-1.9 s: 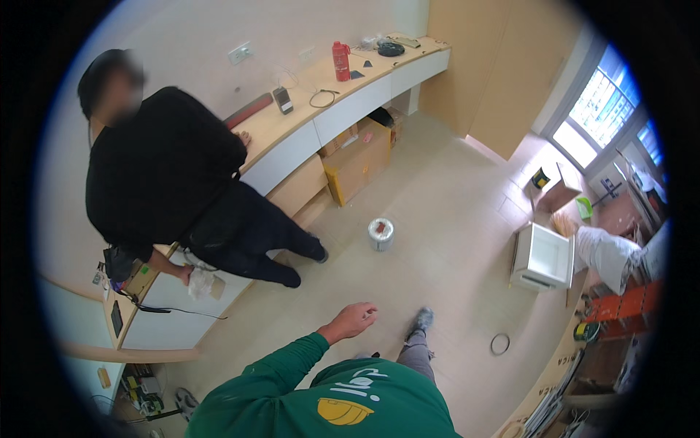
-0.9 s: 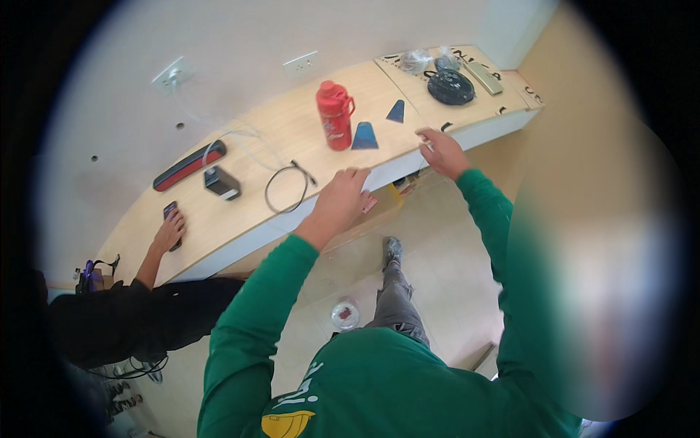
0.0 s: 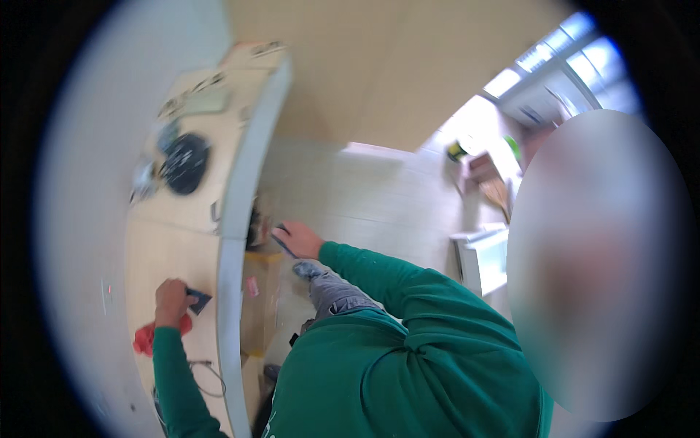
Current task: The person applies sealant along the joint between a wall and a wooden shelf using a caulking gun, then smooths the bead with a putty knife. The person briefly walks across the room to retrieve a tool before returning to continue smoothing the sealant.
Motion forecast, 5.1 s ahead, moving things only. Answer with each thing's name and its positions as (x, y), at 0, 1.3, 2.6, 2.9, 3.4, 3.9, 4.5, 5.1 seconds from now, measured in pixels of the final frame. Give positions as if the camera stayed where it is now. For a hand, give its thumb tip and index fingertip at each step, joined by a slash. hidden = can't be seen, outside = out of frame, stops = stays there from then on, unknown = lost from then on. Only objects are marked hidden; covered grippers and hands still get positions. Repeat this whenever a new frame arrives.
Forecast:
wide blue steel putty knife: (198, 300) (511, 275) (497, 179) stops
narrow blue steel putty knife: (283, 240) (489, 354) (503, 181) (503, 178) (501, 179) (504, 180) stops
left hand: (194, 298)/(186, 291) (506, 274)/(498, 283) (497, 182)/(495, 188) stops
right hand: (280, 230)/(287, 233) (489, 353)/(486, 355) (502, 183)/(499, 183) (502, 181)/(500, 181) (501, 180)/(500, 180) (504, 185)/(502, 183) stops

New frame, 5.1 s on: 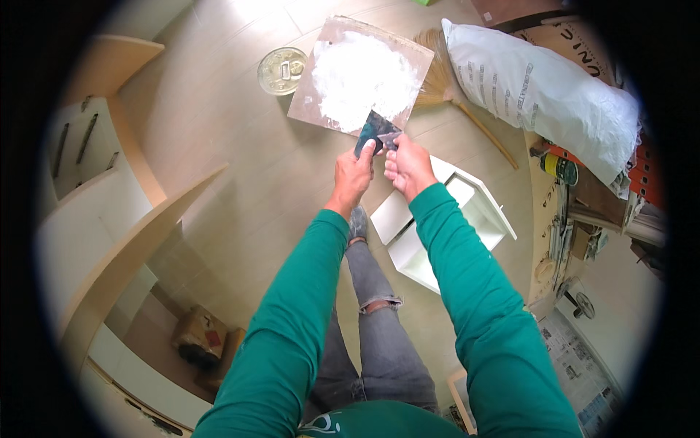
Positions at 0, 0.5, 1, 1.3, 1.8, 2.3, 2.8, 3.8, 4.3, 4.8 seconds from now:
wide blue steel putty knife: (373, 131) (372, 128) (367, 131) (366, 143) (365, 123) stops
narrow blue steel putty knife: (390, 140) (392, 137) (376, 126) (376, 129) (423, 149) (389, 134) (378, 109) (369, 106) (361, 97) (369, 106)
left hand: (373, 142)/(379, 155) (374, 138)/(380, 151) (374, 138)/(379, 152) (373, 142)/(376, 157) (362, 146)/(354, 124) (369, 129)/(375, 135) stops
right hand: (400, 130)/(391, 139) (400, 130)/(394, 138) (383, 120)/(384, 131) (379, 120)/(377, 131) (435, 140)/(416, 148) (395, 130)/(387, 141) (387, 108)/(380, 117) (374, 105)/(370, 115) (369, 94)/(363, 100) (374, 103)/(368, 111)

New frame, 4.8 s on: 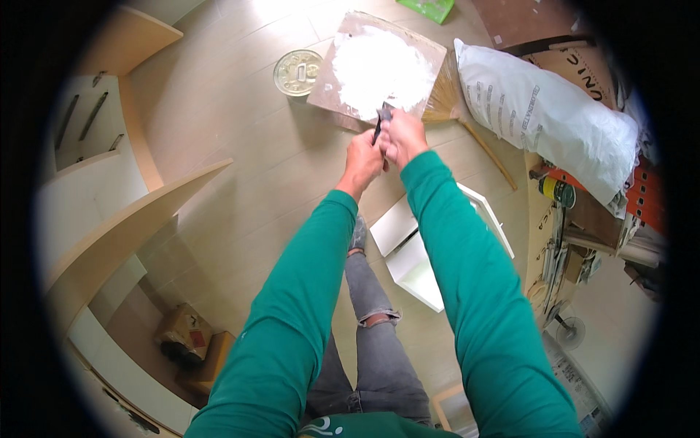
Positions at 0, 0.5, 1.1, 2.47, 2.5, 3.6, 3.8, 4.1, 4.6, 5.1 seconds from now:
wide blue steel putty knife: (380, 125) (384, 113) (382, 114) (387, 107) (385, 105) (374, 121) (370, 123) (375, 122) (423, 183) (421, 294)
narrow blue steel putty knife: (386, 113) (397, 132) (386, 109) (373, 113) (373, 114) (387, 110) (383, 108) (402, 102) (424, 181) (421, 272)
left hand: (383, 135)/(388, 146) (391, 129)/(399, 139) (392, 130)/(400, 141) (388, 130)/(394, 139) (384, 130)/(391, 137) (394, 132)/(397, 147) (390, 133)/(392, 149) (383, 138)/(382, 151) (416, 190)/(428, 168) (421, 300)/(414, 295)
right hand: (391, 110)/(385, 117) (408, 125)/(399, 133) (394, 111)/(390, 122) (379, 103)/(369, 106) (379, 106)/(368, 108) (400, 104)/(393, 107) (395, 108)/(388, 108) (408, 101)/(401, 106) (427, 183)/(429, 152) (415, 290)/(420, 268)

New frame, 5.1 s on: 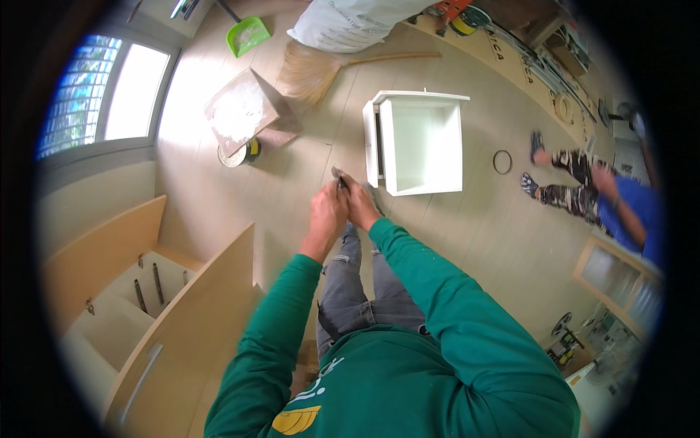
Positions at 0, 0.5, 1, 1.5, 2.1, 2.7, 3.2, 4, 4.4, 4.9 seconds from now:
wide blue steel putty knife: (339, 185) (492, 271) (585, 279) (612, 279) (630, 286) (630, 294) (619, 325) (611, 337) (626, 323) (629, 314)
narrow blue steel putty knife: (338, 175) (487, 260) (582, 271) (606, 277) (621, 299) (626, 306) (614, 327) (607, 338) (615, 331) (624, 324)
left hand: (340, 188)/(339, 190) (490, 275)/(490, 270) (583, 280)/(581, 277) (613, 271)/(615, 271) (629, 285)/(629, 284) (631, 293)/(628, 295) (619, 323)/(619, 325) (612, 336)/(609, 337) (626, 323)/(624, 322) (629, 316)/(628, 315)
right hand: (342, 187)/(339, 173) (484, 268)/(487, 255) (577, 277)/(578, 268) (607, 277)/(603, 283) (621, 297)/(619, 302) (624, 307)/(625, 310) (614, 327)/(613, 329) (607, 337)/(607, 335) (624, 326)/(623, 323) (629, 314)/(627, 312)

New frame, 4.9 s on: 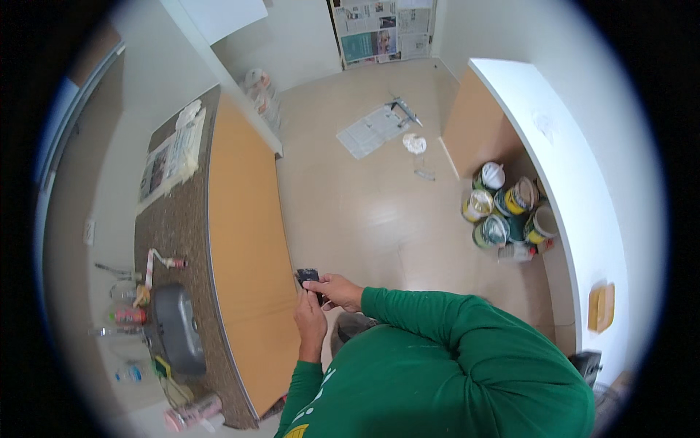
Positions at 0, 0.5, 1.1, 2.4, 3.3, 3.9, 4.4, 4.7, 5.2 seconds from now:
wide blue steel putty knife: (310, 281) (361, 113) (379, 49) (444, 75) (454, 115) (454, 115) (456, 116) (457, 115) (450, 116)
narrow blue steel putty knife: (357, 235) (303, 103) (330, 31) (450, 79) (457, 118) stops
left hand: (311, 292)/(316, 287) (301, 105)/(301, 99) (329, 30)/(328, 34) (449, 75)/(445, 74) (452, 111)/(448, 110) stops
right hand: (307, 284)/(311, 288) (362, 112)/(363, 115) (385, 48)/(382, 51) (444, 76)/(442, 75) (455, 116)/(453, 114) (456, 117)/(455, 114) (457, 117)/(455, 116) (459, 116)/(456, 115) (454, 120)/(450, 118)

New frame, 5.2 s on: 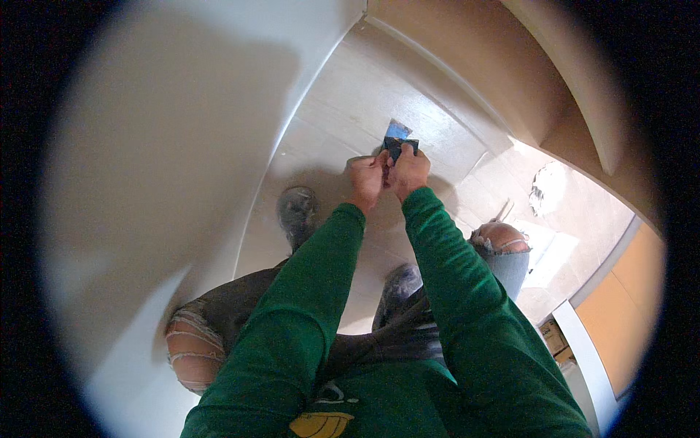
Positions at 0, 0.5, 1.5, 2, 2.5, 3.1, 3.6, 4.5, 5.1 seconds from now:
wide blue steel putty knife: (400, 148) (403, 136) (411, 126) (405, 137) (397, 132) (397, 118) (397, 133) (371, 87) (508, 61)
narrow blue steel putty knife: (397, 131) (397, 123) (395, 134) (390, 131) (389, 123) (387, 133) (389, 123) (397, 192) hidden
left hand: (389, 152)/(395, 166) (385, 156)/(386, 172) (388, 149)/(395, 164) (387, 148)/(395, 163) (387, 149)/(393, 165) (389, 149)/(394, 165) (390, 148)/(394, 164) (391, 206)/(390, 223) (364, 144)/(349, 134)
right hand: (408, 132)/(399, 144) (405, 139)/(404, 147) (408, 125)/(410, 127) (405, 130)/(404, 135) (398, 130)/(402, 137) (390, 130)/(398, 133) (392, 134)/(397, 135) (372, 107)/(377, 105) (497, 71)/(495, 64)

